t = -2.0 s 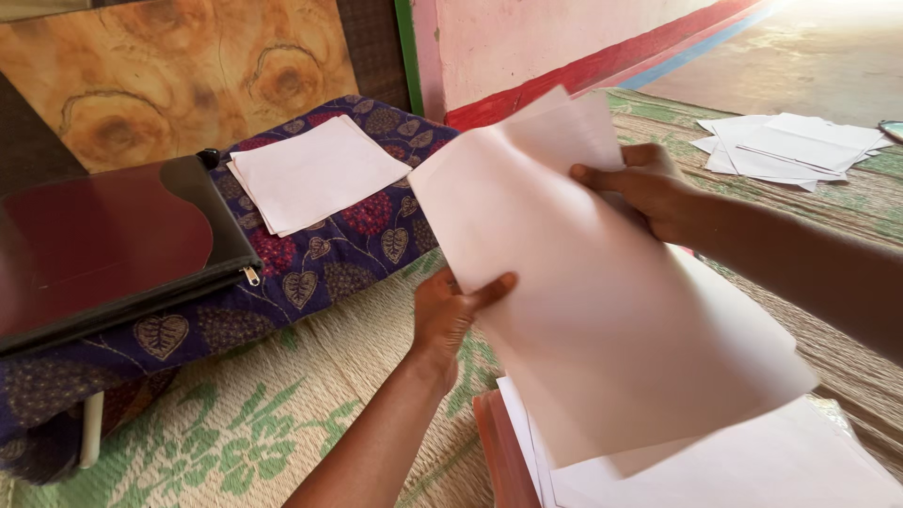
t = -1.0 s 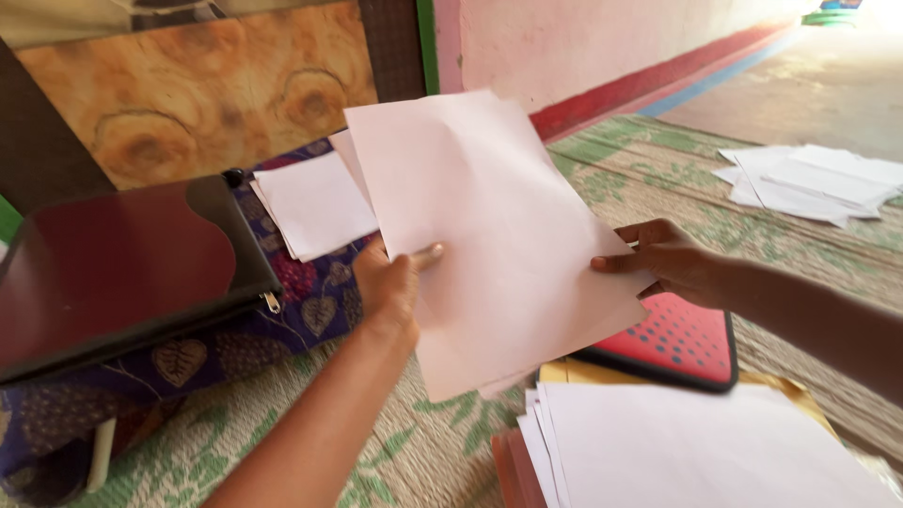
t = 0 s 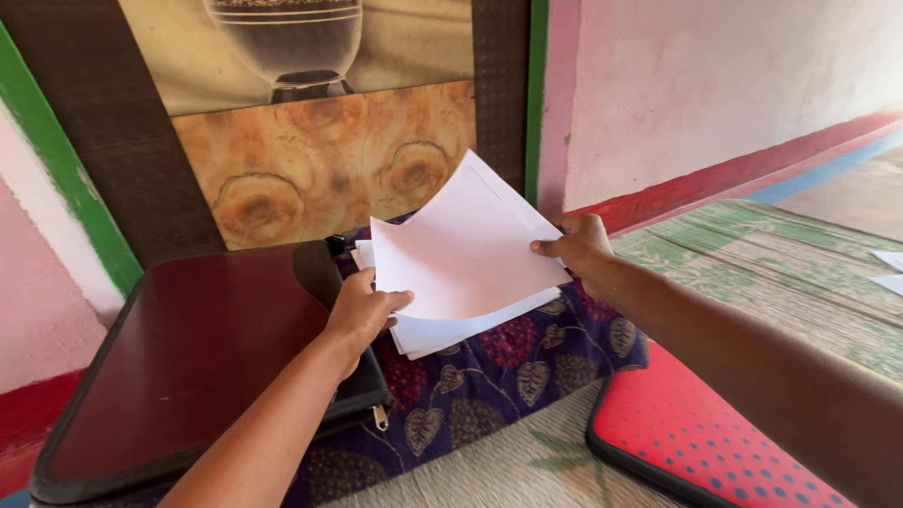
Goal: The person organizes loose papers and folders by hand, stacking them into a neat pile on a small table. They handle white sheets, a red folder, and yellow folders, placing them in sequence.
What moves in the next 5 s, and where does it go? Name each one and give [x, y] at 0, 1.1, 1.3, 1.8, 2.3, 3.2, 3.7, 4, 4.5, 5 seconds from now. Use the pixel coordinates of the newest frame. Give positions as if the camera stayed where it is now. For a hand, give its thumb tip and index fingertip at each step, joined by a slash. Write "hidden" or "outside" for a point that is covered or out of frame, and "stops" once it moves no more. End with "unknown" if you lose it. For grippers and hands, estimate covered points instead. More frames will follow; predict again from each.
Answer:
bunch of white sheets: [468, 247] [453, 261] [433, 249] [454, 260] [455, 270] [458, 270] [444, 275] stops
left hand: [409, 293]/[400, 284] [390, 288]/[375, 267] [403, 281]/[342, 264] [400, 337]/[404, 331] [424, 344]/[394, 289] [432, 349]/[431, 300] outside/[643, 507] outside outside outside/[668, 479]
right hand: [532, 246]/[538, 236] [460, 324]/[446, 289] [498, 262]/[473, 237] [496, 302]/[461, 279] [468, 324]/[461, 306] [511, 396]/[473, 335] [737, 498]/[705, 466] outside outside [774, 438]/[768, 416]

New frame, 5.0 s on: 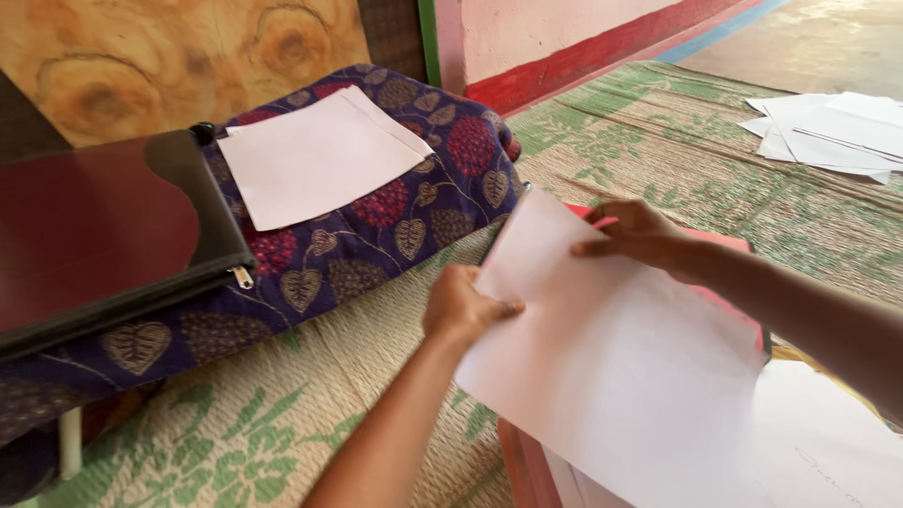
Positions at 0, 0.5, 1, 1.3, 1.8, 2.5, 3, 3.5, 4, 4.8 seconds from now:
bunch of white sheets: [621, 353] [583, 305] [528, 207] [466, 171] [261, 24] [177, 41] [276, 101] [318, 131] [319, 150] [315, 151]
left hand: [521, 311]/[501, 296] [441, 234]/[417, 250] [457, 241]/[472, 266] [417, 256]/[415, 248] [194, 48]/[152, 37] [160, 78]/[129, 84] [223, 145]/[221, 161] [248, 144]/[231, 174] [254, 147]/[249, 178] [328, 220]/[259, 171]
right hand: [583, 252]/[587, 239] [621, 251]/[616, 235] [598, 188]/[610, 201] [546, 155]/[553, 166] [421, 98]/[425, 78] [314, 33]/[328, 69] [388, 128]/[398, 120] [403, 141]/[412, 132] [386, 136]/[405, 126] [397, 158]/[418, 131]

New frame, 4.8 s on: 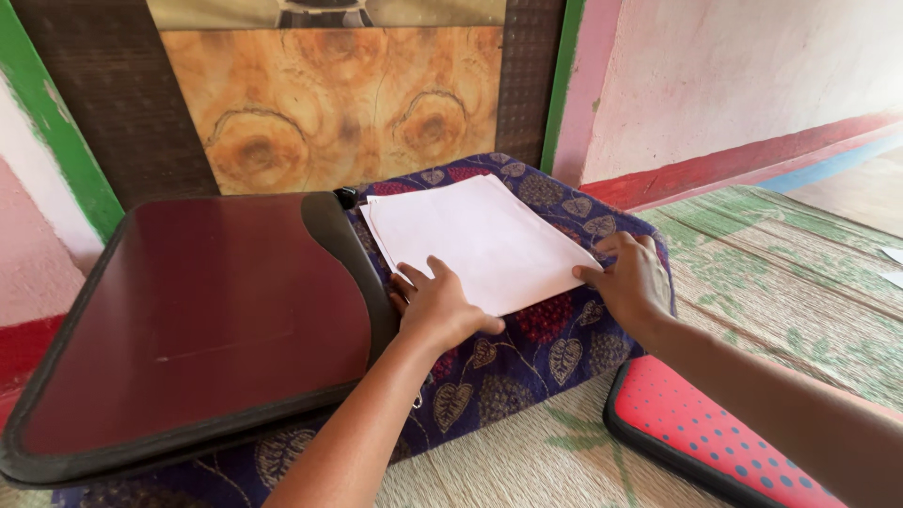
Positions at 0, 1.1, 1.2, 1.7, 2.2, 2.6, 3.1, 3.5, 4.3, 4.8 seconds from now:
bunch of white sheets: hidden hidden hidden hidden outside outside outside outside outside [736, 460]
left hand: [497, 332]/[423, 259] [494, 333]/[431, 249] [497, 324]/[441, 237] [666, 500]/[606, 368] outside outside outside outside [642, 446]/[610, 385] [578, 336]/[506, 327]
right hand: [576, 271]/[603, 246] [574, 293]/[598, 242] [581, 306]/[604, 240] [728, 505]/[666, 449] outside outside outside outside [696, 453]/[684, 416] [698, 278]/[693, 258]

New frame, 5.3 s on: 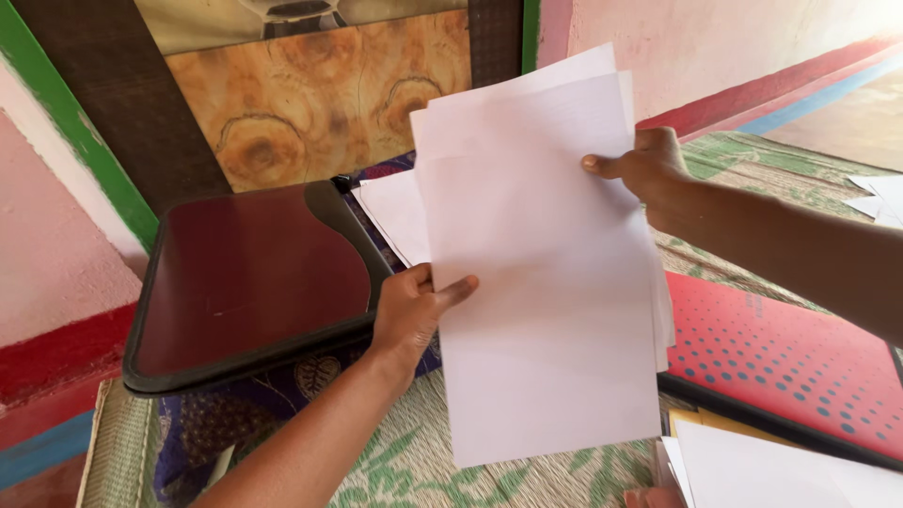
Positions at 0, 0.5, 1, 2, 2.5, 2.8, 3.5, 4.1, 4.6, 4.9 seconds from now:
bunch of white sheets: [543, 261] [443, 213] [365, 239] [392, 270] [402, 224] [442, 144] [480, 178] [436, 179] [426, 200] [428, 202]
left hand: [479, 282]/[469, 283] [401, 236]/[406, 242] [321, 235]/[322, 239] [335, 267]/[326, 267] [359, 184]/[360, 175] [397, 126]/[398, 124] [433, 217]/[405, 212] [426, 236]/[373, 212] [430, 262]/[376, 224] [431, 266]/[378, 221]
right hand: [584, 165]/[594, 159] [528, 169]/[542, 170] [520, 241]/[523, 261] [510, 268]/[516, 276] [514, 224]/[512, 257] [566, 177]/[574, 166] [569, 202]/[573, 192] [515, 193]/[521, 180] [501, 204]/[507, 190] [508, 209]/[520, 188]

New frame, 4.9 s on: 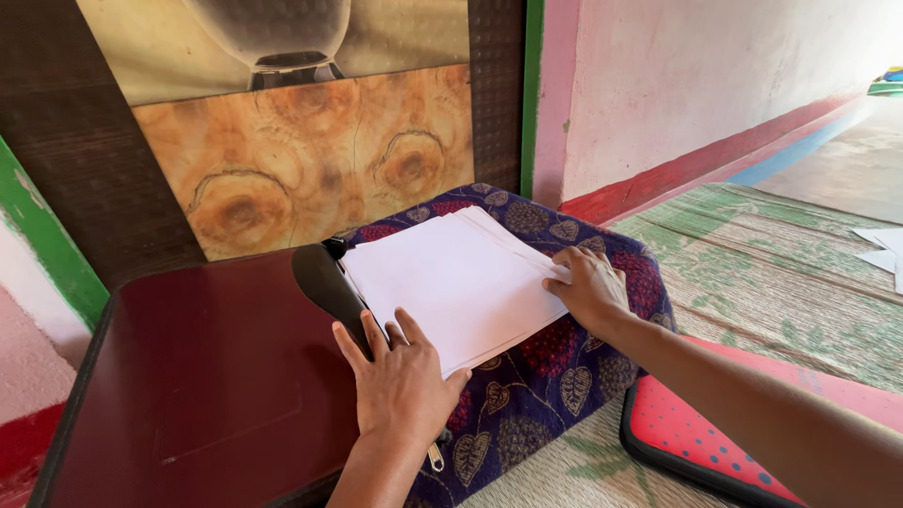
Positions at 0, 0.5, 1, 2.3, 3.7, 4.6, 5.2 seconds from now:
bunch of white sheets: [454, 286] [454, 289] [460, 295] [482, 299] [485, 270] stops
white sheets with handwriting: outside outside outside outside outside outside [878, 479]
left hand: [465, 374]/[396, 315] [461, 373]/[396, 315] [463, 374]/[398, 313] [478, 366]/[429, 300] outside outside [822, 502]/[782, 464]
right hand: [544, 287]/[556, 261] [558, 284]/[559, 269] [557, 289]/[558, 266] [531, 368]/[526, 292] outside outside/[891, 479] [857, 292]/[852, 252]

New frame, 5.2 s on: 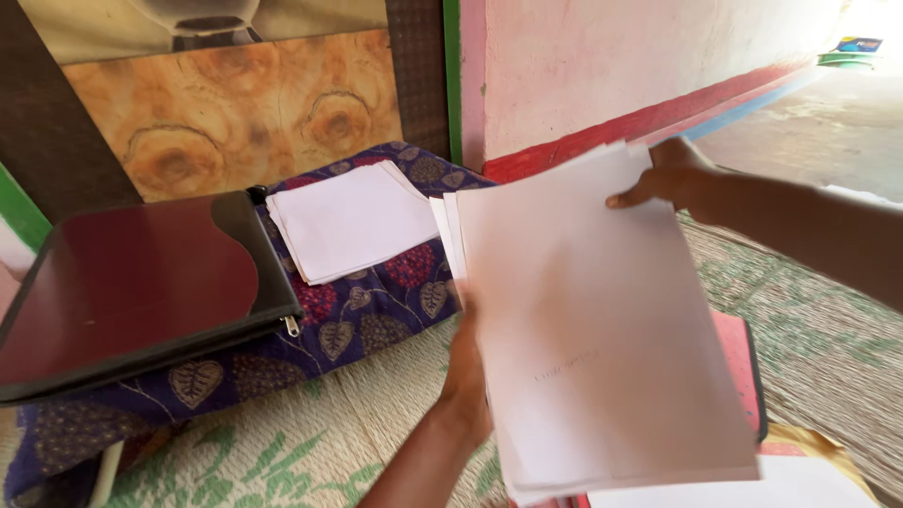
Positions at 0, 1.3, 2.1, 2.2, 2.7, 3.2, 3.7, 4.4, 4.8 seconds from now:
white sheets with handwriting: [593, 325] [359, 162] [377, 193] [381, 200] [347, 247] [355, 266] [379, 225] [350, 227] [345, 199]
left hand: [520, 323]/[528, 315] [322, 213]/[325, 218] [301, 203]/[302, 215] [308, 214]/[304, 218] [248, 258]/[263, 264] [293, 270]/[290, 267] [234, 238]/[252, 236] [281, 243]/[293, 223] [277, 234]/[297, 225]
right hand: [612, 204]/[622, 177] [415, 152]/[440, 155] [464, 140]/[466, 168] [467, 140]/[465, 174] [450, 228]/[460, 239] [447, 226]/[453, 273] [526, 205]/[520, 199] [442, 244]/[457, 241] [429, 208]/[439, 208]

